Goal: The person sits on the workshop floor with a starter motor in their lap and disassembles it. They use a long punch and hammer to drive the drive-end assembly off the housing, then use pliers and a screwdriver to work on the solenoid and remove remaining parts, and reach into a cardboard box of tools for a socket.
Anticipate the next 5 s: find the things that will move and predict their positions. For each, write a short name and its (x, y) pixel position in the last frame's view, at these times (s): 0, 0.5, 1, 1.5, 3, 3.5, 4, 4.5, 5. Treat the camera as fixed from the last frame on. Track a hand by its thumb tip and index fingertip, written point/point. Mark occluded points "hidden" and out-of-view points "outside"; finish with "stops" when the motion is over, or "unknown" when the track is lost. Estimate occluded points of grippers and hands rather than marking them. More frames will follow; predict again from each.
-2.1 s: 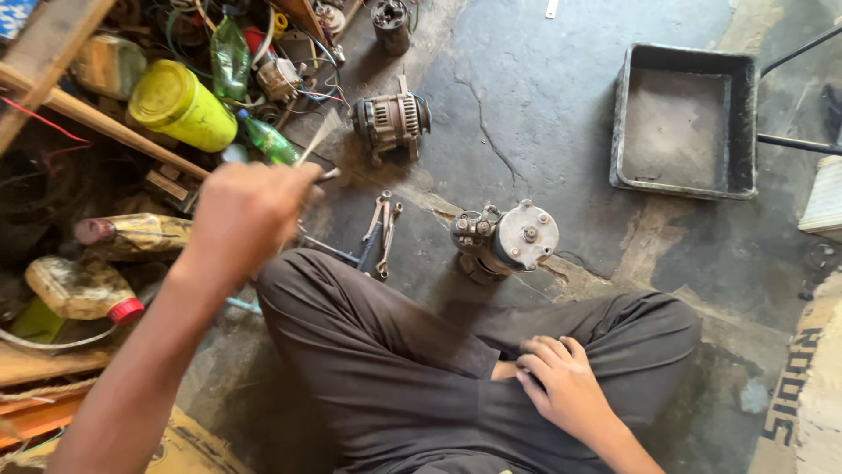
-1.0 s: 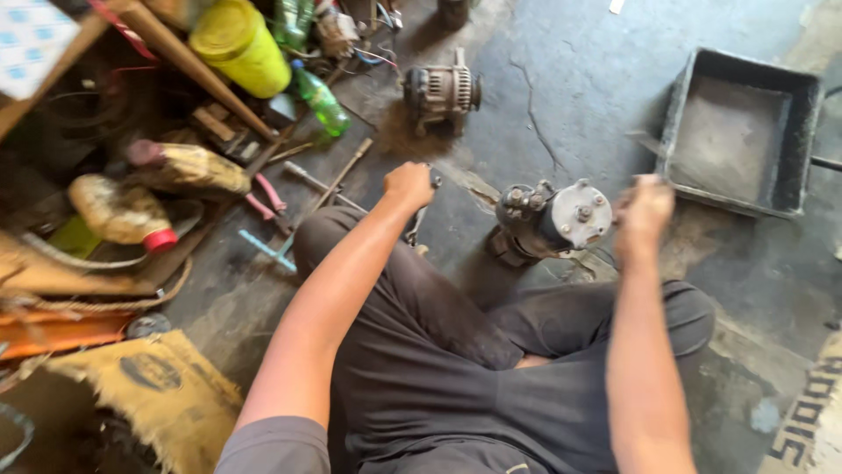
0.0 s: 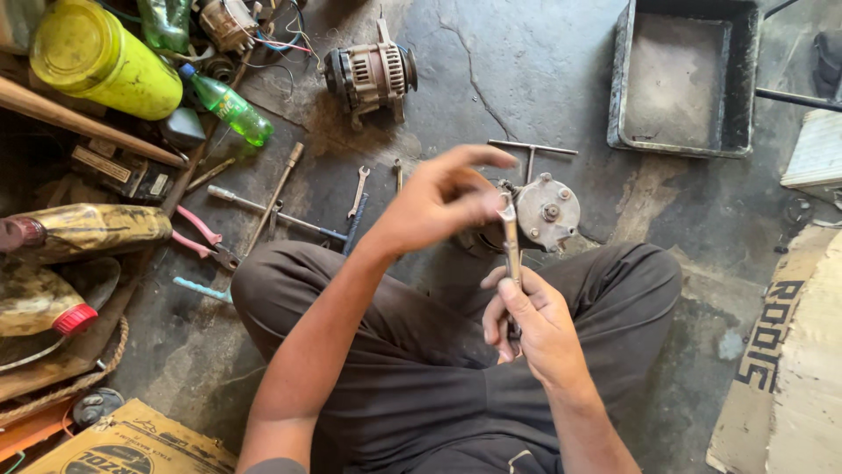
shiny ring spanner: (512, 263) (493, 250) (471, 243) (482, 237) (487, 231) (509, 250) (490, 274) (422, 258) (504, 256)
left hand: (497, 206)/(510, 166) (473, 225)/(504, 178) (471, 233)/(492, 197) (485, 231)/(479, 193) (492, 236)/(490, 173) (493, 239)/(497, 174) (493, 238)/(498, 180) (492, 236)/(493, 183) (495, 253)/(471, 188)
right hand: (507, 282)/(486, 284) (486, 271)/(466, 274) (483, 266)/(453, 275) (500, 252)/(476, 285) (506, 252)/(525, 294) (515, 244)/(537, 287) (520, 251)/(499, 291) (483, 249)/(451, 273) (558, 281)/(541, 290)

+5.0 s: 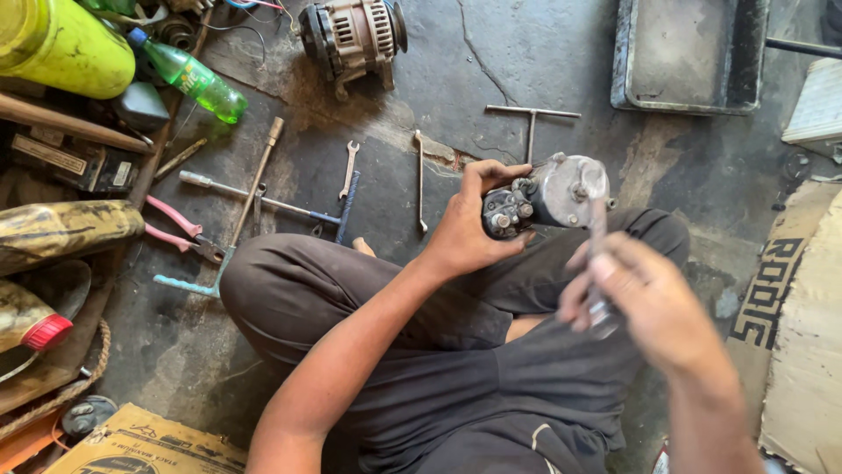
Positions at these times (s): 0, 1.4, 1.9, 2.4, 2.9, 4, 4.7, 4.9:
starter motor with silver end cap: (553, 196) (555, 195) (566, 187) (534, 196) (537, 192) (540, 192) (547, 190) (549, 192)
shiny ring spanner: (599, 263) (647, 205) (559, 135) stops
left hand: (530, 236)/(504, 168) (528, 227)/(532, 205) (549, 217)/(527, 198) (501, 205)/(513, 157) (495, 183)/(516, 185) (506, 183)/(517, 181) (512, 189)/(520, 181) (513, 190)/(519, 182)
right hand: (602, 263)/(580, 271) (653, 209)/(636, 212) (599, 141)/(601, 130) (528, 208)/(550, 192) (542, 225)/(534, 196) (524, 212)/(541, 191) (545, 205)/(550, 191) (546, 214)/(561, 187)

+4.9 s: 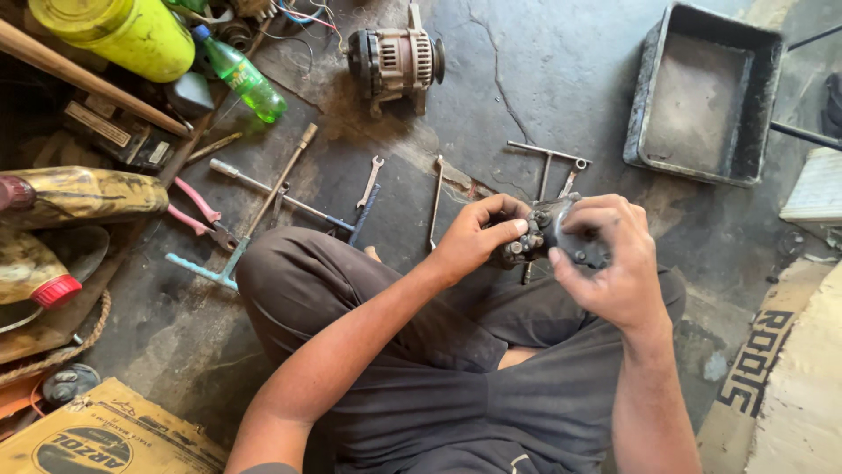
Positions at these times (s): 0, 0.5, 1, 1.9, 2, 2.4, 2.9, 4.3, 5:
starter motor with silver end cap: (555, 232) (562, 231) (566, 234) (569, 233) (568, 234) (571, 232) (565, 233) (566, 238) (575, 238)
steel T-handle socket wrench: (545, 176) (545, 176) (545, 176) (545, 176) (545, 176) (545, 176) (545, 176) (557, 173) (741, 257)
left hand: (522, 225)/(528, 219) (523, 225)/(529, 219) (525, 221)/(533, 221) (529, 235)/(533, 225) (528, 230)/(532, 221) (554, 248)/(533, 224) (520, 227)/(533, 213) (520, 257)/(561, 189) (568, 265)/(585, 187)
right hand: (552, 249)/(568, 226) (613, 246)/(618, 240) (547, 287)/(535, 256) (577, 308)/(578, 273) (603, 310)/(614, 268) (544, 307)/(543, 296) (687, 233)/(696, 230) (541, 208)/(535, 197) outside/(823, 221)

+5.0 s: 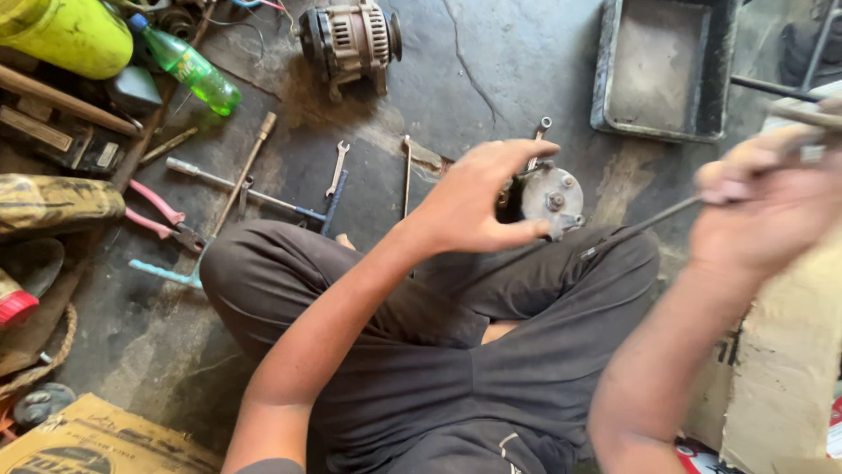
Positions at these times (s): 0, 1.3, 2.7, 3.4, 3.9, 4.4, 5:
steel T-handle socket wrench: (697, 200) hidden outside (734, 165) (741, 148) (703, 162) (789, 114)
left hand: (535, 229)/(545, 148) (530, 236)/(547, 157) (560, 233)/(573, 146) (584, 172)/(594, 147) (586, 170)/(594, 148) (587, 175)/(596, 150) (584, 177)/(592, 155)

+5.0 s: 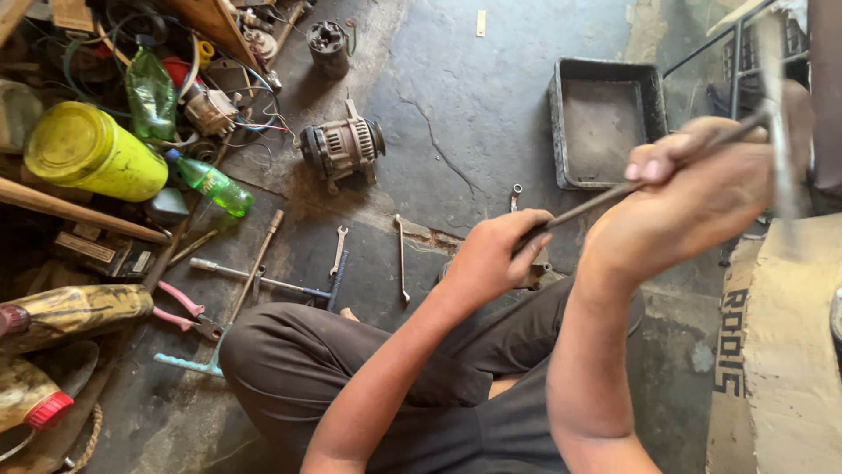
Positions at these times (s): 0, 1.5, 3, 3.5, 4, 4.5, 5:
steel T-handle socket wrench: (625, 190) (693, 293) (562, 226) (569, 247) (572, 253) (561, 273) (557, 265)
left hand: (544, 237)/(548, 218) (523, 216)/(525, 199) (519, 260)/(513, 241) (527, 277)/(523, 258) (526, 283)/(521, 262) (524, 275)/(530, 244) (520, 268)/(520, 249)
right hand: (762, 139)/(727, 132) outside/(794, 331) (550, 241)/(554, 241) (547, 251)/(549, 251) (547, 255)/(544, 256) (544, 275)/(541, 264) (540, 270)/(540, 244)

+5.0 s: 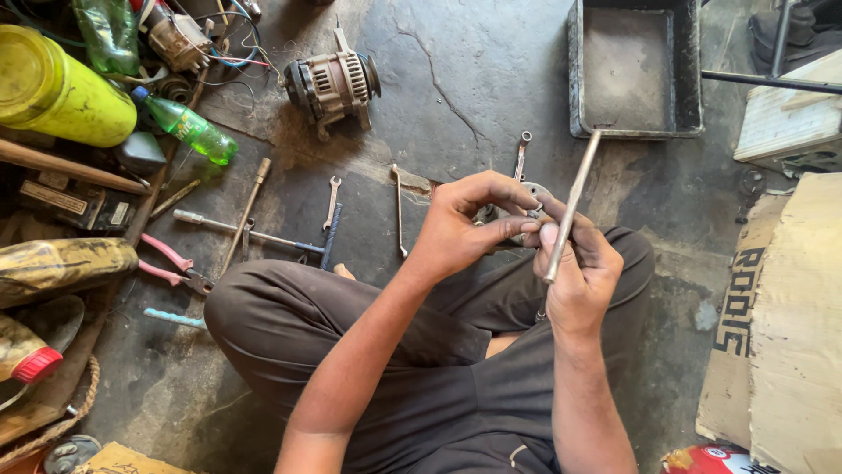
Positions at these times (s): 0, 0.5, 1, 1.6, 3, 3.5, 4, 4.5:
steel T-handle socket wrench: (568, 221) (583, 229) (598, 238) (582, 232) (636, 234) (643, 215) (634, 226) (642, 219)
small metal nut: (535, 213) (538, 224) (541, 221) (533, 225) (403, 159) stops
left hand: (527, 224)/(529, 203) (522, 232)/(527, 211) (525, 239)/(527, 216) (529, 239)/(537, 211) (509, 267)/(513, 178) (488, 247)/(503, 178) (490, 242)/(508, 175) (491, 240)/(507, 171)
right hand: (550, 226)/(551, 197) (549, 227)/(552, 216) (544, 231)/(554, 220) (541, 231)/(556, 221) (827, 266)/(731, 269) (788, 214)/(761, 240) (792, 186)/(754, 228) (807, 266)/(741, 235)

